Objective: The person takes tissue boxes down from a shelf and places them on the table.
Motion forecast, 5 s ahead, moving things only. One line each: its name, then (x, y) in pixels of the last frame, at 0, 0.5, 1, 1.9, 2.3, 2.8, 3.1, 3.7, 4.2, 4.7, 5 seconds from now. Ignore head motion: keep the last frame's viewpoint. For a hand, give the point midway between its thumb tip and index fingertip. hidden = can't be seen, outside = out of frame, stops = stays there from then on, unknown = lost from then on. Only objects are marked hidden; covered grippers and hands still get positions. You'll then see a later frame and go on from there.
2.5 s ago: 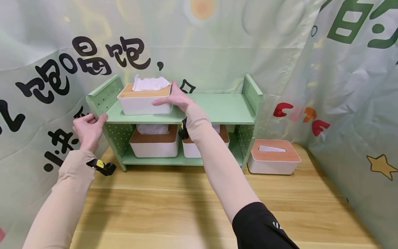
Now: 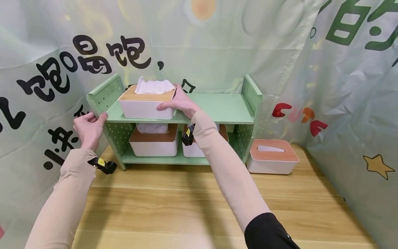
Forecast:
white tissue box with light wooden lid: (147, 101) (146, 101) (147, 101) (147, 102) (147, 102) (150, 101) (152, 100) (153, 101) (153, 103) (158, 106) (165, 109)
right hand: (167, 95) (167, 90) (169, 90) (167, 91) (169, 91) (173, 91) (177, 90) (177, 90) (182, 90) (186, 94) (194, 96)

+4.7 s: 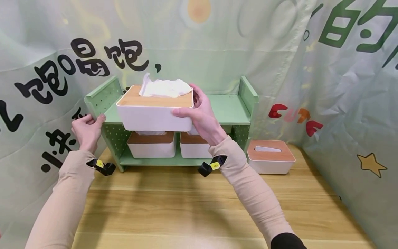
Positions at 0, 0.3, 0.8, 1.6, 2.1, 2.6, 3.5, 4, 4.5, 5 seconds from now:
white tissue box with light wooden lid: (155, 107) (163, 111) (174, 115) (188, 129) (198, 138) (205, 146) (219, 161) (223, 168) (233, 175) (243, 179)
right hand: (183, 95) (190, 98) (201, 103) (213, 119) (221, 129) (226, 137) (237, 154) (241, 161) (252, 169) (262, 174)

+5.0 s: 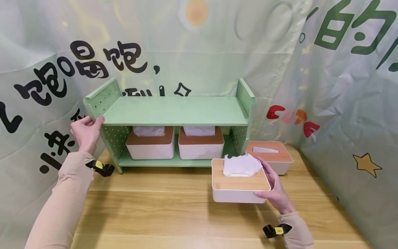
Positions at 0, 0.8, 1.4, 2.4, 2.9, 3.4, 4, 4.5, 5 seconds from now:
white tissue box with light wooden lid: (241, 180) (250, 185) (254, 188) (261, 189) (266, 190) (268, 192) stops
right hand: (259, 175) (269, 180) (272, 182) (279, 183) (284, 184) (286, 187) (288, 192) (285, 184) (285, 180)

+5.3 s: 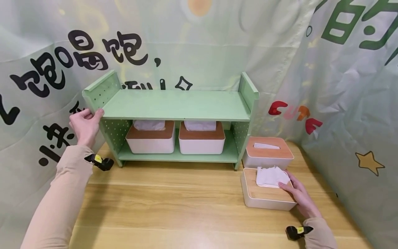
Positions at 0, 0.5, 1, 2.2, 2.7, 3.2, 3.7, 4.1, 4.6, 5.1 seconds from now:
white tissue box with light wooden lid: (269, 188) (272, 188) (274, 188) stops
right hand: (287, 176) (288, 177) (291, 177) (293, 176) (293, 176) (293, 176) (294, 177) (294, 177) (296, 174) (300, 170)

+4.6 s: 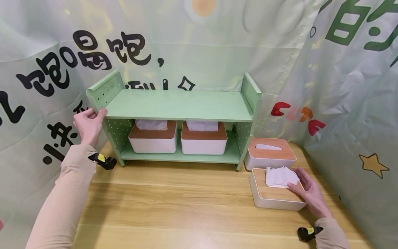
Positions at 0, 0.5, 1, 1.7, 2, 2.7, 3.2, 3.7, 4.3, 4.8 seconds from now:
right hand: (299, 176) (302, 171) (297, 166) (279, 165) (268, 166) (244, 164) (238, 159) (231, 151) (227, 142) (224, 137)

